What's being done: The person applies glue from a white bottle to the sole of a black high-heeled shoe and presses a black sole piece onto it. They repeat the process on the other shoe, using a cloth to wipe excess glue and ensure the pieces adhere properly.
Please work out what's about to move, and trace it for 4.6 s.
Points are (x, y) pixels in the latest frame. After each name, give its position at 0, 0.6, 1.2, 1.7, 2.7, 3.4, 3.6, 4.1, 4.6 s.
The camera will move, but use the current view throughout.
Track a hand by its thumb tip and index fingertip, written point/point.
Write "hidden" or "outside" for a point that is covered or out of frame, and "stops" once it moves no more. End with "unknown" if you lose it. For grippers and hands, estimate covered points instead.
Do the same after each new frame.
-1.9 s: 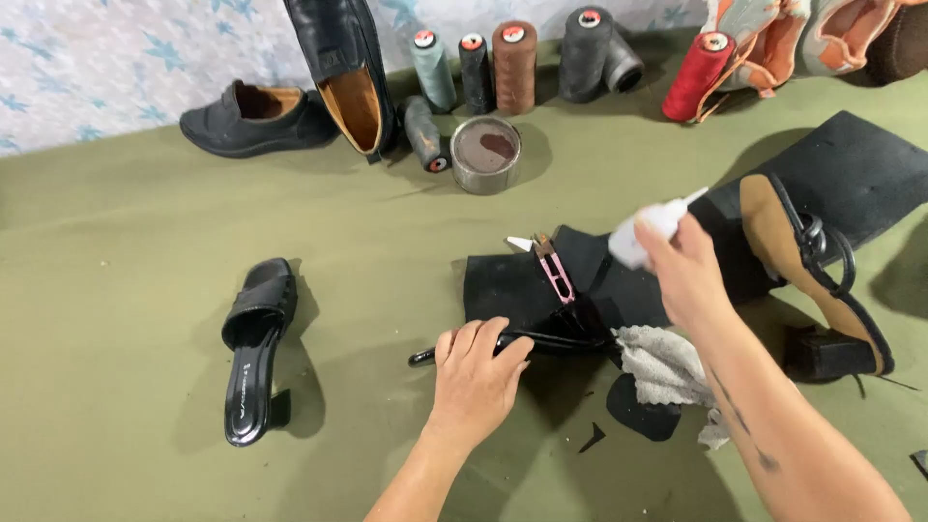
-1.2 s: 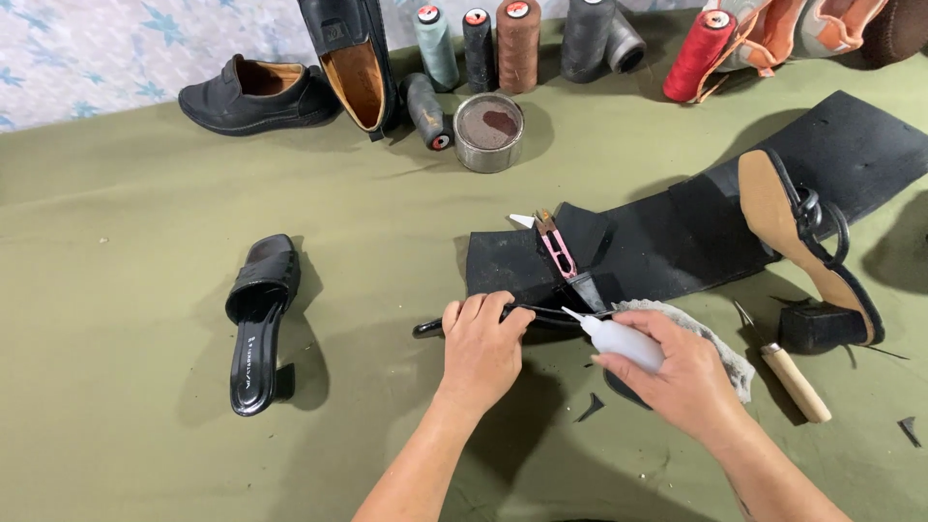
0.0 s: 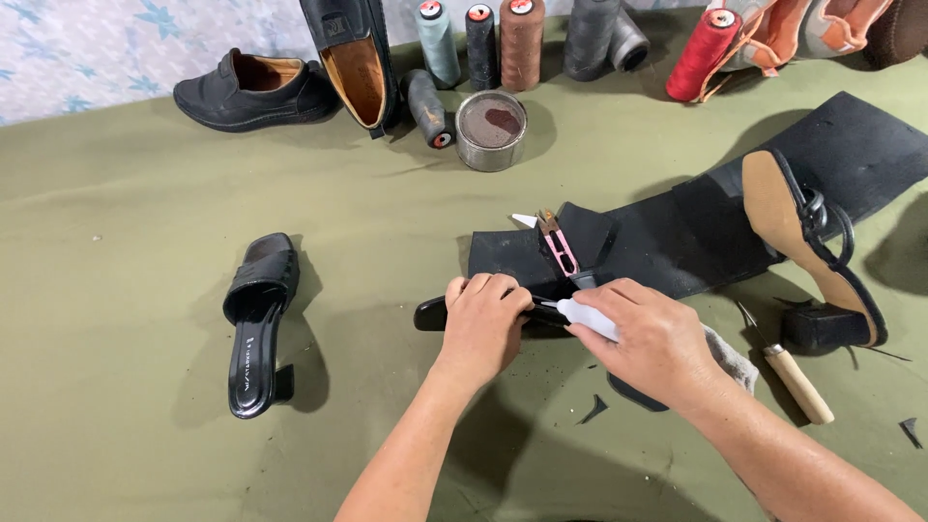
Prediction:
white glue bottle: (589, 319) (581, 323) (583, 323) (581, 328) (585, 325) (646, 361) (624, 381) (621, 379) (609, 366)
black high-heeled mule: (522, 312) (521, 312) (522, 314) (522, 314) (522, 315) (523, 337) stops
left hand: (519, 318)/(518, 313) (517, 316)/(520, 311) (519, 314)/(519, 312) (520, 318)/(519, 313) (522, 317)/(521, 314) (522, 342)/(522, 365) (505, 356)/(531, 366) (500, 365)/(532, 364) (507, 367)/(535, 356)
right hand: (579, 323)/(579, 302) (573, 324)/(571, 308) (576, 328)/(576, 309) (575, 332)/(573, 315) (577, 327)/(577, 311) (642, 364)/(647, 346) (614, 397)/(632, 366) (612, 390)/(627, 365) (594, 381)/(613, 345)

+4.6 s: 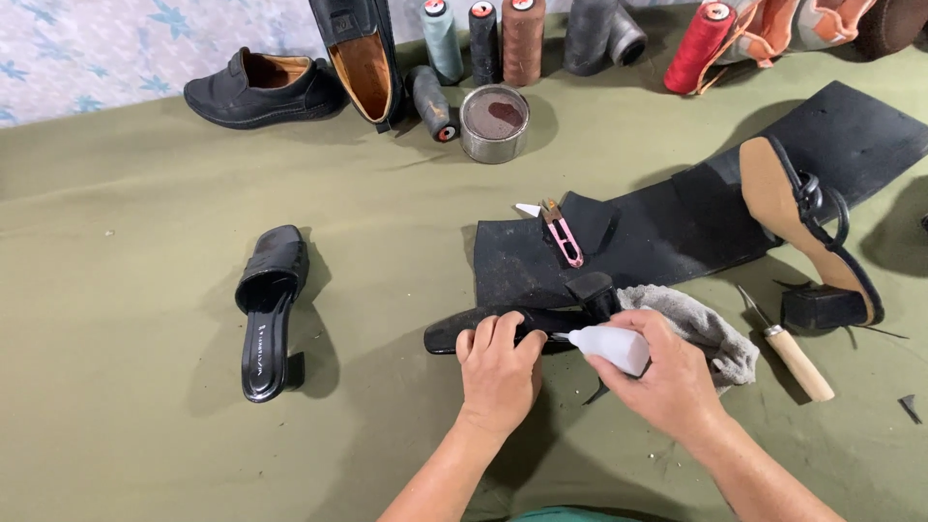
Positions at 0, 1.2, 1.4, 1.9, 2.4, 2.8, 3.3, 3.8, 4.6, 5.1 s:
white glue bottle: (610, 347) (604, 335) (598, 334) (591, 333) (607, 338) (604, 337) (662, 309) (725, 277) (664, 140) (656, 139)
black high-heeled mule: (529, 325) (529, 327) (529, 325) (528, 326) (529, 327) (529, 326) (527, 321) (533, 313) (538, 305) (535, 303)
left hand: (511, 350)/(538, 338) (535, 338)/(535, 350) (535, 343)/(535, 356) (536, 343)/(533, 357) (535, 339)/(533, 351) (534, 344)/(534, 355) (542, 339)/(539, 333) (527, 316)/(536, 327) (549, 310)/(540, 313) (550, 310)/(541, 310)
right hand: (596, 361)/(614, 327) (587, 343)/(595, 310) (583, 344)/(590, 313) (572, 344)/(579, 311) (588, 346)/(598, 311) (584, 346)/(593, 315) (658, 313)/(672, 291) (756, 266)/(716, 254) (643, 145)/(662, 137) (629, 161)/(699, 111)

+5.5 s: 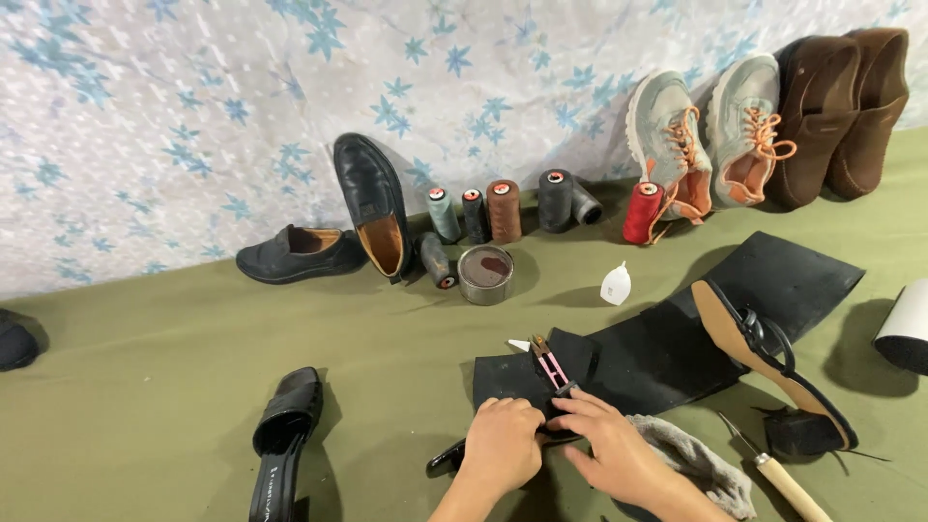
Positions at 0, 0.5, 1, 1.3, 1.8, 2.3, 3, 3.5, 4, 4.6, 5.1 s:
right hand: (570, 450)/(549, 427) (559, 434)/(550, 422) (561, 433)/(548, 420) (558, 433)/(549, 422) (559, 433)/(549, 423) (558, 433)/(548, 424) (557, 438)/(549, 428) stops

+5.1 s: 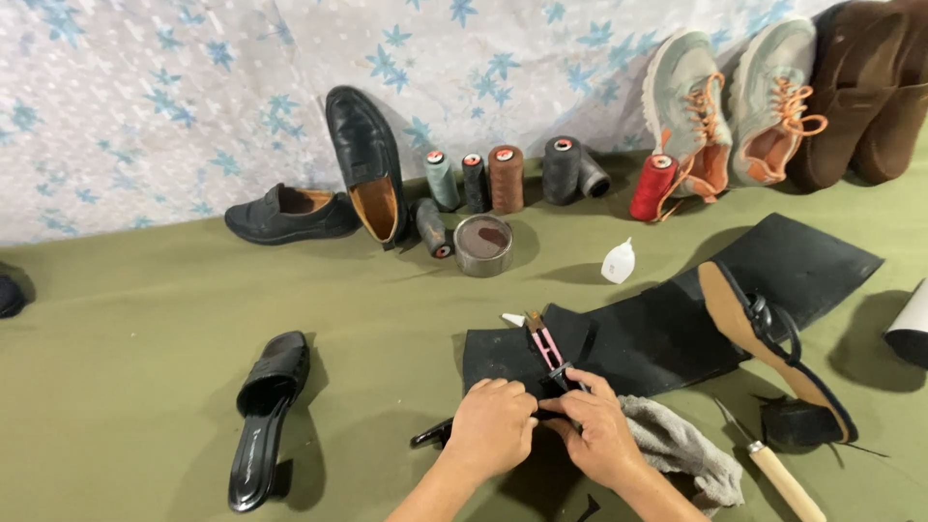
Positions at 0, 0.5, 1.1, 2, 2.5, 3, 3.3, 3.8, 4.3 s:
black high-heeled mule: (519, 410) (514, 421) (515, 423) (513, 425) (513, 424) (512, 425) (513, 425) (507, 424) (505, 426)
left hand: (531, 421)/(522, 424) (518, 426)/(514, 431) (525, 436)/(513, 378) (522, 440)/(521, 424) (520, 444)/(517, 423) (523, 451)/(517, 421) (519, 447)/(515, 425) (529, 438)/(527, 424) (530, 439)/(525, 432)
right hand: (545, 417)/(539, 403) (554, 420)/(569, 381) (558, 427)/(573, 362) (558, 430)/(545, 415) (552, 432)/(540, 413) (550, 436)/(539, 413) (551, 434)/(537, 408) (555, 433)/(548, 407) (548, 445)/(557, 376)

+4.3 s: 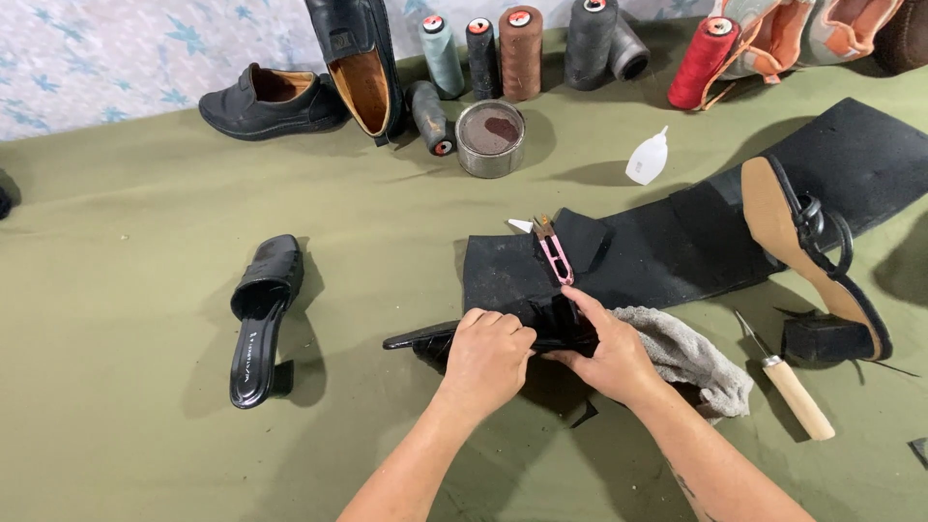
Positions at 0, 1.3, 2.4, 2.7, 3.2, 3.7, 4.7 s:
white glue bottle: (647, 158) (644, 222) (587, 362) (585, 359) (573, 359) (579, 366) (580, 363)
black high-heeled mule: (505, 336) (492, 332) (484, 339) stops
left hand: (530, 349)/(525, 343) (507, 345)/(509, 353) (491, 354)/(497, 365) (485, 354)/(493, 367) (488, 360)/(497, 366) stops
right hand: (548, 356)/(563, 287) (641, 227)/(639, 209) (568, 374)/(587, 353) (566, 371)/(586, 348) (553, 370)/(572, 350) (558, 372)/(572, 351) (561, 370)/(575, 347)

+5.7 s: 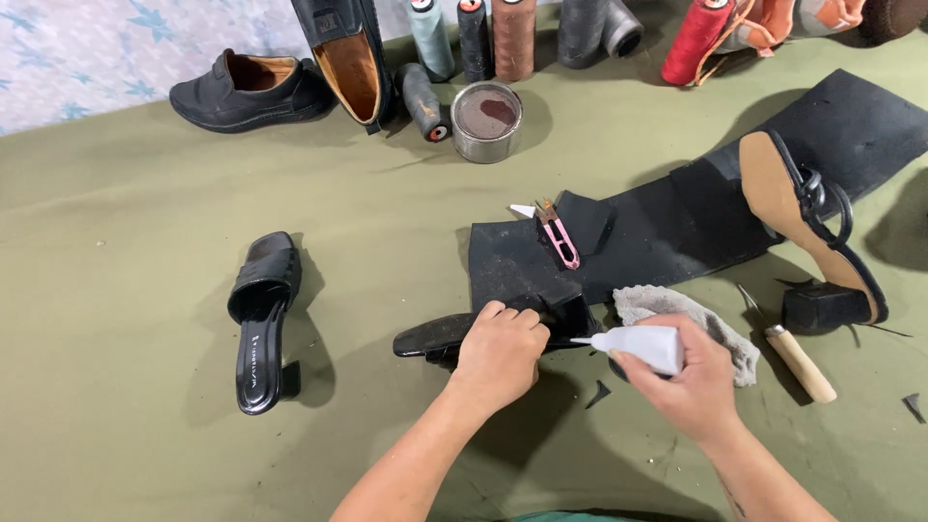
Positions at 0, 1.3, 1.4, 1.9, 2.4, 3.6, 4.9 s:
white glue bottle: (641, 347) (597, 346) (591, 344) (595, 343) (606, 344) (603, 346) (647, 339)
left hand: (512, 352)/(524, 358) (517, 352)/(527, 355) (518, 349)/(528, 352) (513, 350)/(536, 325) (517, 350)/(534, 349) (531, 351)/(528, 353) (531, 347)/(529, 351)
right hand: (621, 356)/(641, 335) (577, 355)/(594, 329) (570, 353)/(586, 328) (573, 354)/(589, 326) (585, 353)/(599, 330) (581, 354)/(591, 329) (625, 349)/(643, 323)

